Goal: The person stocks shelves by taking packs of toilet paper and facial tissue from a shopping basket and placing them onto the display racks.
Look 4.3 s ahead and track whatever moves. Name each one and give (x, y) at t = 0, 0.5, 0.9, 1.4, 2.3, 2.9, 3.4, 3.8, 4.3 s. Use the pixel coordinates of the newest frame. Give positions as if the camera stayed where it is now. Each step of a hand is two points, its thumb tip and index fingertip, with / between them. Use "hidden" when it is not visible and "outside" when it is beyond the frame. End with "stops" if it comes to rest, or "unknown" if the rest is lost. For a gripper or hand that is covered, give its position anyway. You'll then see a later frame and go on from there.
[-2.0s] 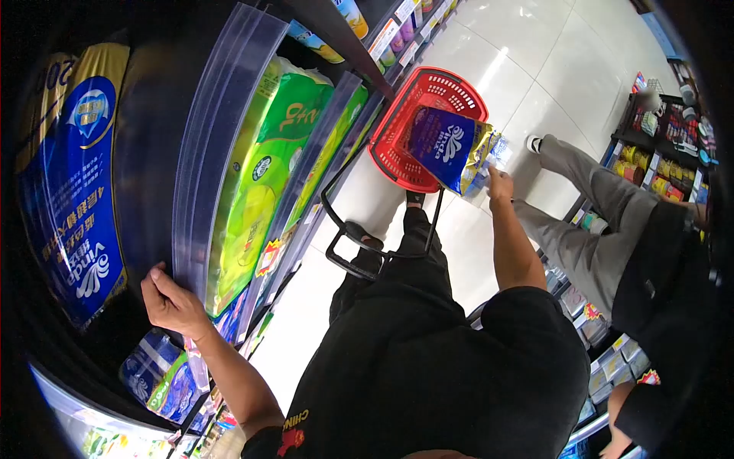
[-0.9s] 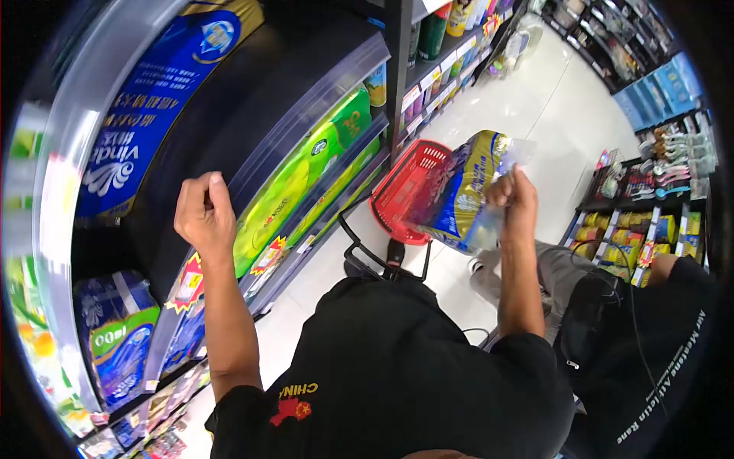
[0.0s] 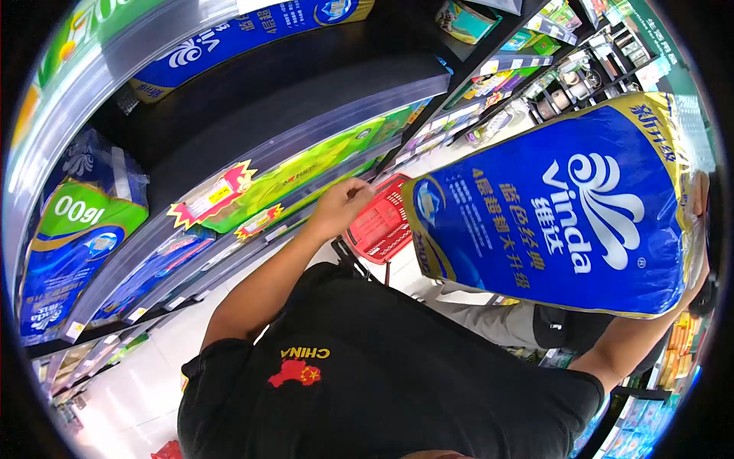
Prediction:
blue and gold Vinda toilet paper pack: (550, 209) (585, 255) (390, 313) (314, 281) (317, 275) (343, 254) (342, 189) (318, 124) (320, 82)
left hand: (372, 192)/(370, 192) (416, 183)/(425, 202) (282, 209)/(331, 230) (326, 204)/(362, 241) (134, 249)/(192, 209) (106, 303)/(144, 244) (102, 277)/(134, 218) (102, 224)/(135, 167) (107, 133)/(138, 91)

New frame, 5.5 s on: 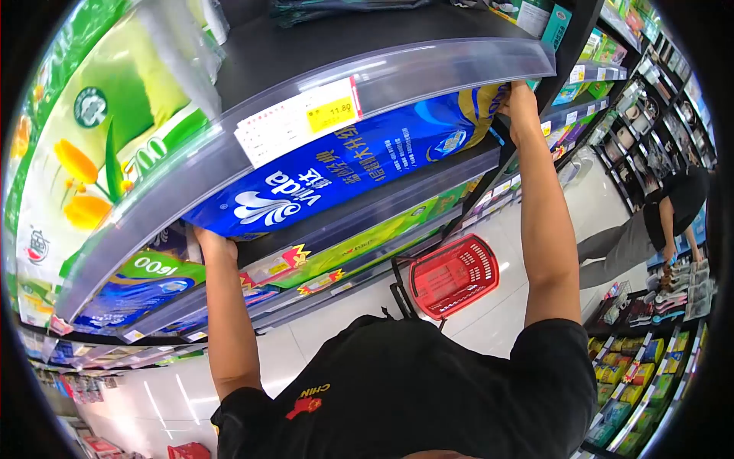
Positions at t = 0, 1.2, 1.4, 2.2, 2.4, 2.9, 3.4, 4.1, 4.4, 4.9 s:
blue and gold Vinda toilet paper pack: (356, 161) (345, 177) (358, 174) stops
red shopping basket with black pull handle: (453, 277) (453, 277) (453, 277) (453, 277) (458, 284) (451, 300) (419, 343) (373, 385) (376, 381) (357, 368)
left hand: (208, 196)/(209, 190) (206, 216)/(210, 210) (203, 249)/(192, 232) (433, 312)/(430, 287) (433, 319)/(439, 306) (408, 358)/(405, 357) (378, 414)/(375, 415) (430, 441)/(425, 451) (431, 412)/(422, 420) (434, 348)/(421, 355)
right hand: (512, 64)/(496, 75) (534, 83)/(525, 94) (569, 65)/(562, 67) outside/(517, 21) outside/(517, 22) outside outside (532, 17)/(528, 24) (540, 34)/(535, 36) outside

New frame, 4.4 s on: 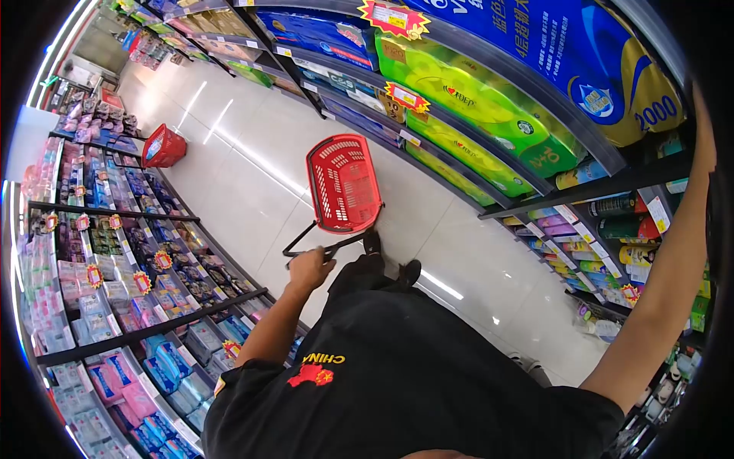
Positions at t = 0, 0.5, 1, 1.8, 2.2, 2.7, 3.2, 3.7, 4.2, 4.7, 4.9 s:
red shopping basket with black pull handle: (344, 184) (351, 162) (358, 144) (373, 141) (362, 141) (337, 133) (318, 124) (316, 123) (325, 112) stops
left hand: (335, 261)/(321, 258) (407, 223)/(393, 216) (440, 183)/(425, 186) (430, 213)/(413, 212) (434, 196)/(419, 200) (419, 177)/(409, 181) (415, 181)/(404, 180) (400, 199)/(395, 203) (379, 204)/(374, 210) (376, 63)/(374, 70) (379, 35)/(372, 41)

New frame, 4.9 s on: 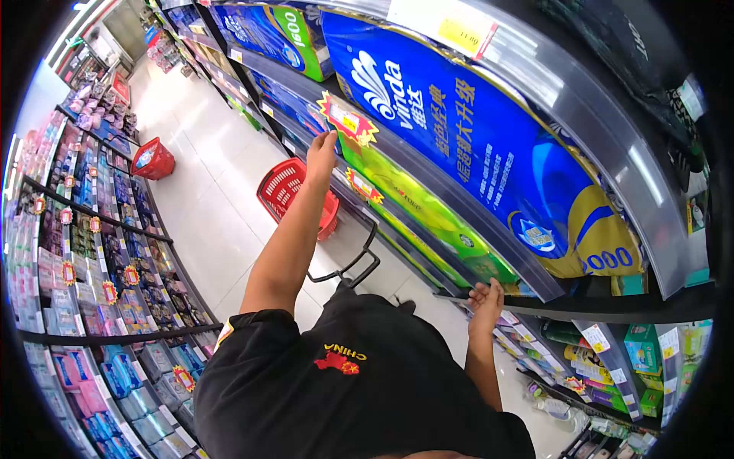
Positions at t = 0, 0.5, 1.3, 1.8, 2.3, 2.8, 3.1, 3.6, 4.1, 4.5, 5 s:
green toilet paper pack: (415, 207) (416, 203) (413, 201) (396, 210) (396, 213) (378, 214) (328, 210) (208, 194) (196, 179) (215, 161) (254, 163)
left hand: (335, 132)/(331, 133) (352, 126)/(346, 119) (334, 139)/(334, 139) (315, 147)/(320, 153) (317, 158)/(325, 165) (284, 164)/(297, 166) (211, 167)/(220, 176) (79, 190)/(94, 195) (162, 142)/(169, 147) (183, 131)/(193, 134) (266, 155)/(271, 158)
right hand: (496, 284)/(492, 279) (521, 279)/(507, 275) (517, 289)/(499, 280) (512, 293)/(492, 281) (501, 295)/(482, 286) (491, 305)/(482, 295) (464, 289)/(449, 282) (372, 244)/(364, 245) (424, 215)/(423, 205) (415, 167)/(414, 164) (417, 163)/(420, 161)

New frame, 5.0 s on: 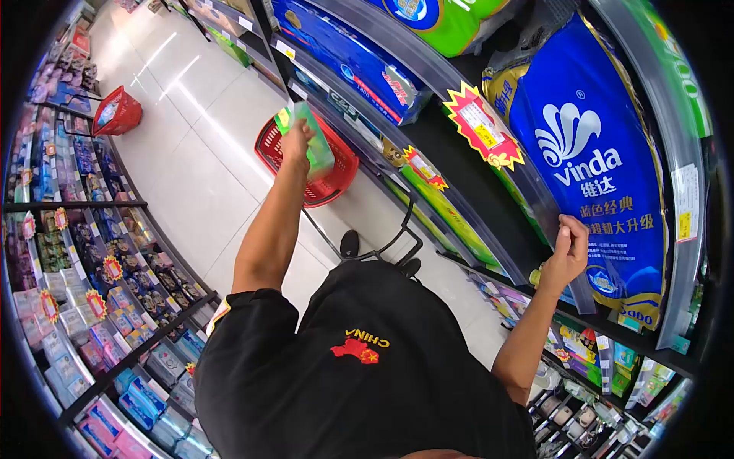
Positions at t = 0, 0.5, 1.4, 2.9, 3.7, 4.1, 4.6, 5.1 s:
red shopping basket with black pull handle: (307, 161) (307, 161) (307, 161) (307, 161) (321, 201) (309, 192) (272, 177) (240, 163)
green toilet paper pack: (307, 143) (311, 147) (348, 188) stops
left hand: (302, 119)/(306, 122) (346, 142)/(342, 140) (324, 256)/(325, 265) (297, 282)/(294, 282) (329, 290)/(324, 289) (325, 293)/(320, 292) (282, 268)/(282, 269) (248, 270)/(251, 272)
right hand: (565, 226)/(563, 220) (566, 223)/(562, 216) (435, 254)/(435, 248) (392, 237)/(391, 238) (430, 245)/(429, 248) (414, 239)/(414, 239) (377, 224)/(375, 227) (321, 226)/(322, 231)

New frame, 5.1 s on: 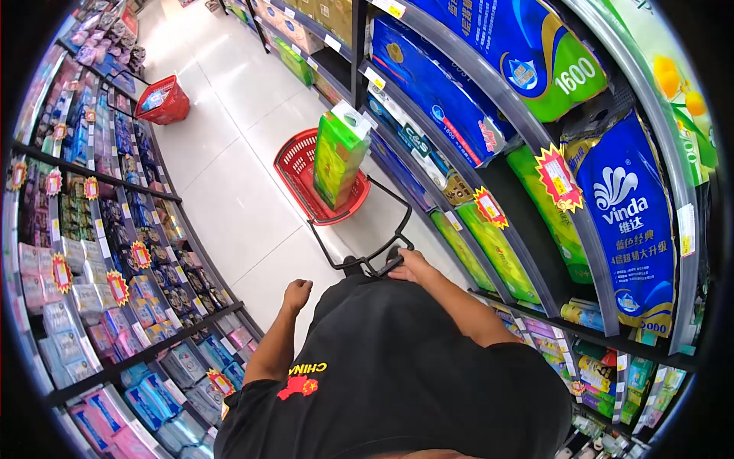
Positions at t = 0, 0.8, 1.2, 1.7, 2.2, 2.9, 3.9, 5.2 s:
red shopping basket with black pull handle: (321, 177) (310, 136) (302, 118) (279, 99) (268, 88) (282, 80) stops
left hand: (309, 283)/(309, 286) (356, 209)/(351, 202) (351, 195)/(342, 196) (334, 155)/(324, 160) (320, 153)/(311, 158) (312, 147)/(310, 154) (398, 18)/(393, 6) (390, 27)/(388, 17)
right hand: (398, 249)/(395, 254) (364, 195)/(361, 206) (356, 183)/(354, 197) (348, 148)/(350, 160) (403, 187)/(401, 196) (495, 163)/(490, 165) (514, 145)/(517, 149) (513, 147)/(514, 155)

